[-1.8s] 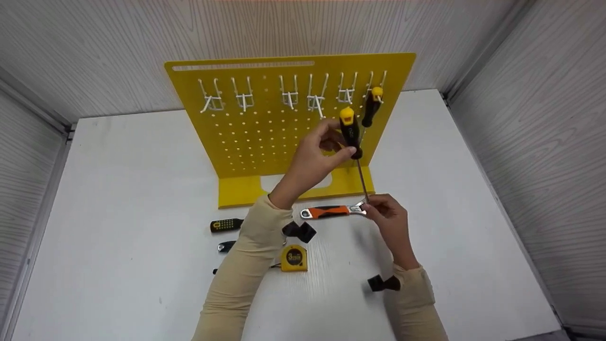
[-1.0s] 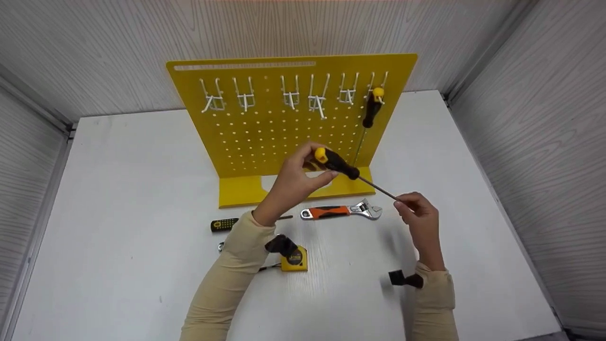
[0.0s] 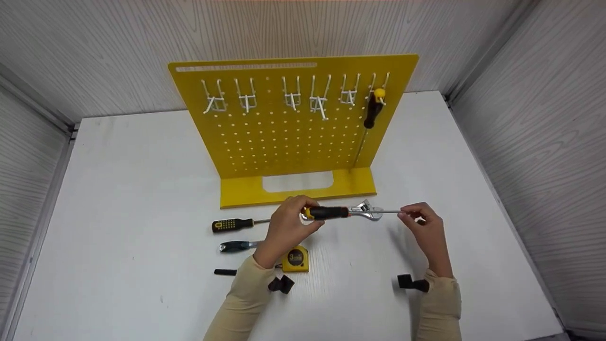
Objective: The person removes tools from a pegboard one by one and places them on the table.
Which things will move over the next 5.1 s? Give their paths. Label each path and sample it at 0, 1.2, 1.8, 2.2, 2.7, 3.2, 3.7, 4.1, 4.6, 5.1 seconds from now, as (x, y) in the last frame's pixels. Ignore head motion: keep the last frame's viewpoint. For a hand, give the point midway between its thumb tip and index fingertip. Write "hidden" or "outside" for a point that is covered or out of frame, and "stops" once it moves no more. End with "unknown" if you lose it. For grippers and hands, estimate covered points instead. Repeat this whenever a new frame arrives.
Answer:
black and yellow screwdriver: (351, 211) (344, 227) (342, 230) stops
left hand: (317, 210) (309, 228) (307, 233) (306, 232) (307, 232) (310, 212) (315, 181) (328, 168) (337, 150) (346, 141)
right hand: (395, 206) (387, 219) (385, 221) (383, 222) (383, 222) (390, 211) (398, 194) (386, 187) (370, 177) (361, 164)

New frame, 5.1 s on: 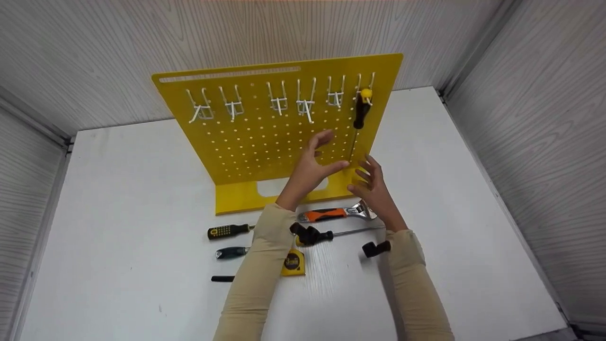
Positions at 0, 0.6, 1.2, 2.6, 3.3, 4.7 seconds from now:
black and yellow screwdriver: (357, 129) (357, 129) (357, 129) (358, 137) (359, 145) (369, 157)
left hand: (336, 142) (342, 132) (349, 128) (358, 115) (360, 122) (362, 132)
right hand: (353, 165) (345, 158) (341, 161) (338, 187) (339, 191) (361, 199)

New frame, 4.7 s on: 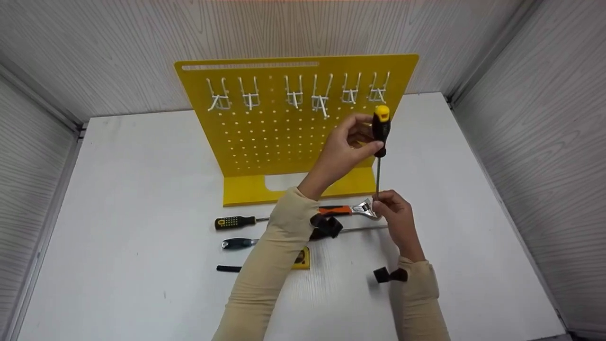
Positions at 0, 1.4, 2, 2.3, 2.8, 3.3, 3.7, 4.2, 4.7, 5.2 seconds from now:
black and yellow screwdriver: (380, 154) (370, 164) (366, 177) (367, 184) (366, 195) (365, 206) (366, 216) (363, 224) (360, 230) (356, 236)
left hand: (375, 129) (345, 144) (336, 165) (335, 175) (334, 191) (333, 205) (332, 216) (330, 225) (326, 232) (322, 237)
right hand: (368, 196) (396, 190) (402, 189) (405, 190) (406, 194) (405, 199) (404, 207) (403, 213) (398, 219) (394, 226)

